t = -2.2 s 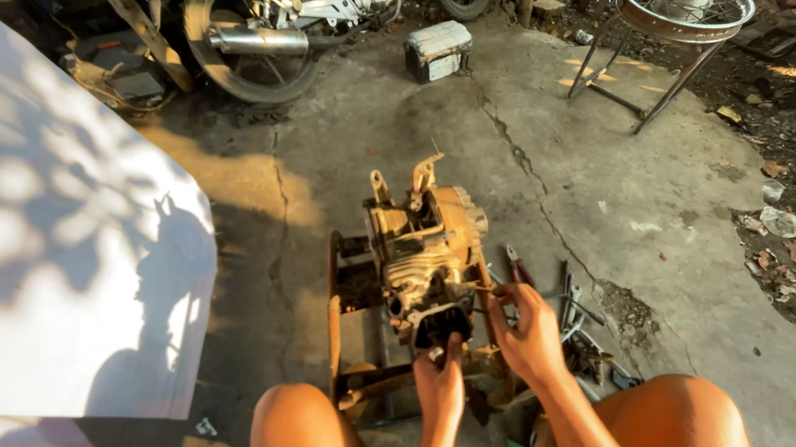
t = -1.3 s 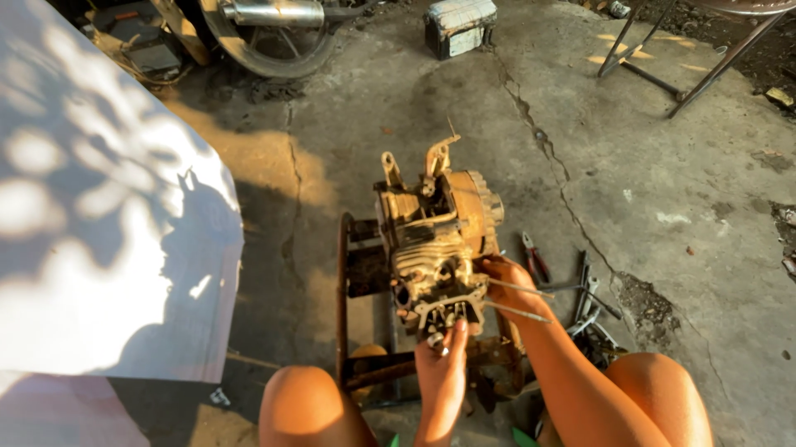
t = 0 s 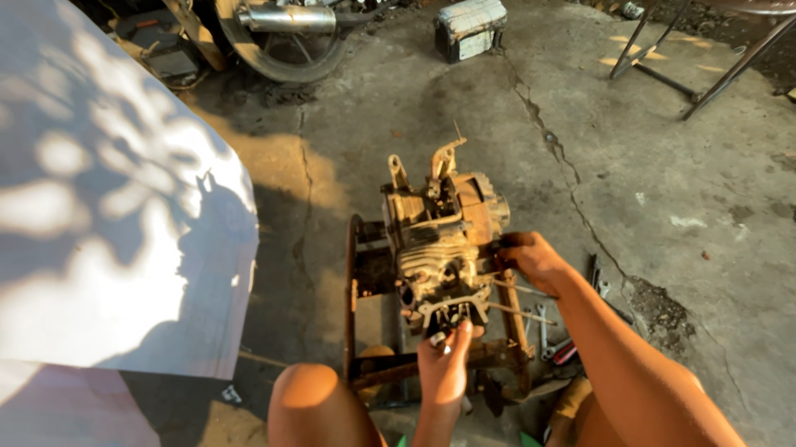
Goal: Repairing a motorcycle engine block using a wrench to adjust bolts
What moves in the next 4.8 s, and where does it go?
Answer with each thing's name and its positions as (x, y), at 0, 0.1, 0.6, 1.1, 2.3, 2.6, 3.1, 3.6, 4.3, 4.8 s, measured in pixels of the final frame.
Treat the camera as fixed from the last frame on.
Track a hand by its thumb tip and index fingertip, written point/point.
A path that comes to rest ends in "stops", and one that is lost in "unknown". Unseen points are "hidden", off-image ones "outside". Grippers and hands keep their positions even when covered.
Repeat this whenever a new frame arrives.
left hand: (467, 326)/(481, 331) (467, 325)/(481, 331) (468, 325)/(480, 331) (463, 325)/(478, 329) (466, 324)/(462, 354) (464, 326)/(476, 340) (468, 328)/(464, 359) (468, 330)/(454, 362) (472, 331)/(458, 358) (469, 328)/(460, 356)
right hand: (502, 255)/(488, 250) (506, 251)/(493, 249) (514, 229)/(501, 223) (494, 263)/(492, 245) (520, 221)/(524, 213) (502, 264)/(494, 239) (495, 265)/(494, 251) (496, 266)/(487, 247) (507, 221)/(507, 226) (497, 259)/(488, 259)

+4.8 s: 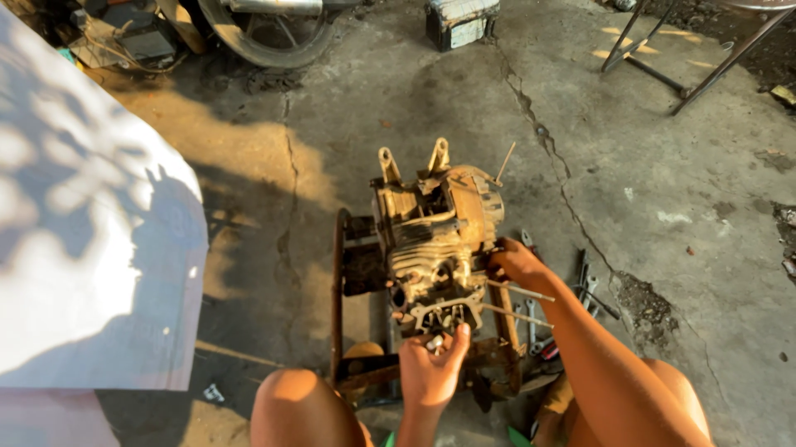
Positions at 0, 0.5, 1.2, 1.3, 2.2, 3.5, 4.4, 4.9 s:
metal socket wrench: (435, 344) (435, 344) (429, 346) (431, 348) (448, 347) (458, 342) (469, 365) (473, 358)
left hand: (462, 330)/(453, 359) (461, 329)/(452, 359) (457, 331)/(452, 358) (460, 333)/(455, 356) (456, 351)/(464, 348) (464, 333)/(456, 318) stops
right hand: (492, 258)/(483, 257) (481, 261)/(482, 246) (501, 244)/(486, 237) (514, 228)/(502, 222) (471, 372)/(462, 339) (447, 357)/(438, 335) (463, 367)/(453, 356) (462, 367)/(454, 358)

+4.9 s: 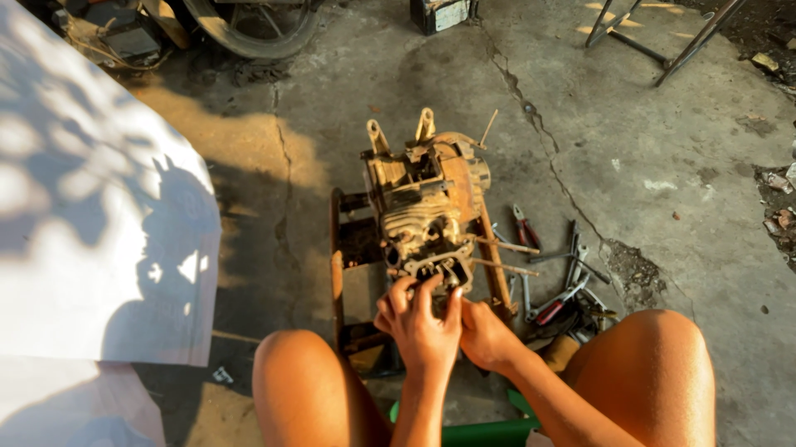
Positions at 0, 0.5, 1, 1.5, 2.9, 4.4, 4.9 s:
metal socket wrench: (465, 320) (484, 304) (477, 309) (475, 313) (477, 308) (453, 303) (503, 298)
left hand: (458, 294)/(440, 280) (458, 293)/(443, 277) (455, 293)/(443, 276) (451, 297)/(445, 276) (470, 308)/(444, 268) stops
right hand: (455, 329)/(447, 322) (486, 315)/(476, 303) (469, 312)/(463, 309) (467, 306)/(463, 316) (468, 313)/(462, 309) (430, 326)/(424, 302) (469, 302)/(484, 304)

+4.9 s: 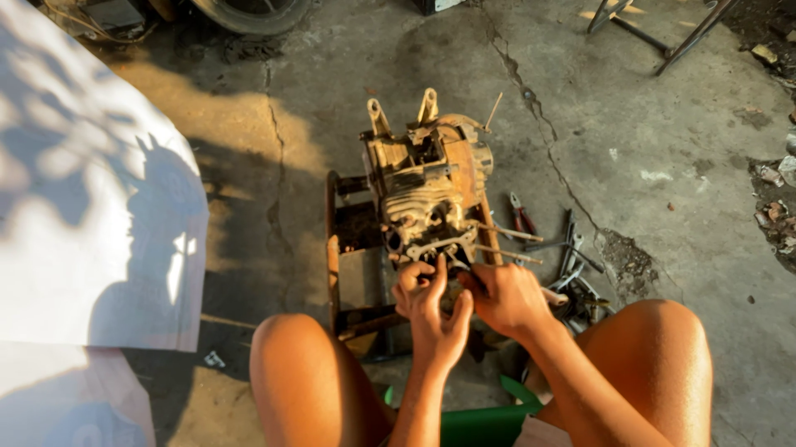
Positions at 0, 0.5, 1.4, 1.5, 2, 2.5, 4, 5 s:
metal socket wrench: (504, 287) (473, 297) (493, 291) (492, 287) (482, 280) (487, 280) (492, 280) (508, 279)
left hand: (469, 297)/(449, 258) (473, 296)/(452, 268) (473, 296)/(450, 261) (472, 294)/(453, 268) (473, 294)/(457, 271) (466, 294)/(455, 259) (457, 300)/(450, 265) (448, 293)/(445, 263)
right hand: (470, 290)/(485, 293) (465, 282)/(462, 296) (473, 292)/(491, 297) (472, 288)/(472, 266) (469, 281)/(461, 275) (483, 281)/(474, 287) (478, 271)/(476, 288) (478, 280)/(488, 286)

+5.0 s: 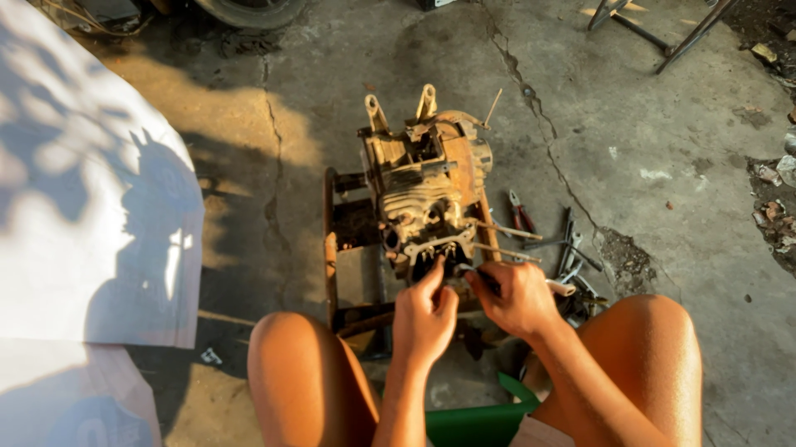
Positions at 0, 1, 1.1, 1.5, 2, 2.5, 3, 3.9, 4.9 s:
metal socket wrench: (507, 281) (489, 284) (488, 283) (479, 285) (475, 287) (476, 291) (476, 287) (480, 278) (501, 280)
left hand: (447, 295)/(444, 264) (449, 259)/(447, 252) (451, 253)/(447, 252) (448, 253)/(444, 250) (449, 254)/(445, 252) (446, 254)/(444, 250) (445, 251)/(448, 259) (451, 250)/(449, 265) (455, 251)/(450, 260)
right hand: (477, 281)/(487, 288) (467, 282)/(475, 296) (467, 284)/(475, 299) (458, 282)/(467, 296) (455, 282)/(465, 299) (455, 286)/(468, 301) (457, 285)/(475, 300) (463, 284)/(482, 298) (469, 274)/(482, 287)

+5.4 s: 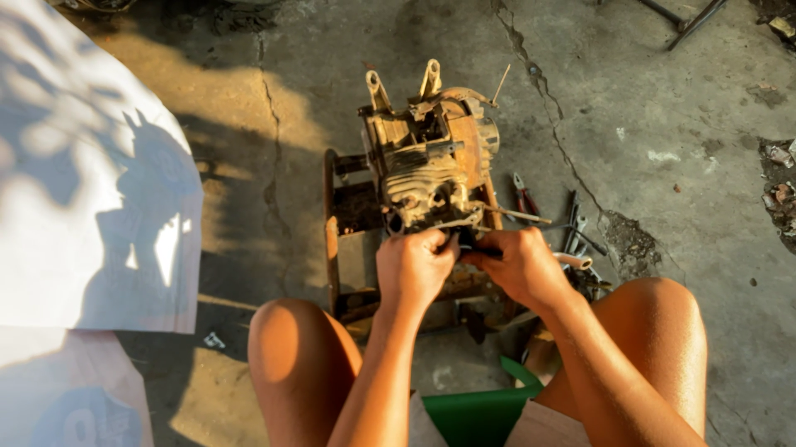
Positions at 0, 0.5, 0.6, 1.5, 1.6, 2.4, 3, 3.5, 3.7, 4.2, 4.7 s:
metal socket wrench: (516, 255) (463, 301) (459, 304) (514, 272) (513, 267) (501, 268) (482, 277) (500, 263) (484, 267) (493, 279) (496, 270)
right hand: (470, 260)/(478, 256) (453, 261)/(450, 279) (451, 260)/(447, 280) (463, 271)/(486, 280) (464, 268)/(487, 276) (460, 262)/(475, 270) (459, 263)/(459, 283) (487, 243)/(477, 266) (473, 251)/(469, 269) (470, 267)/(482, 290) (458, 265)/(478, 274)

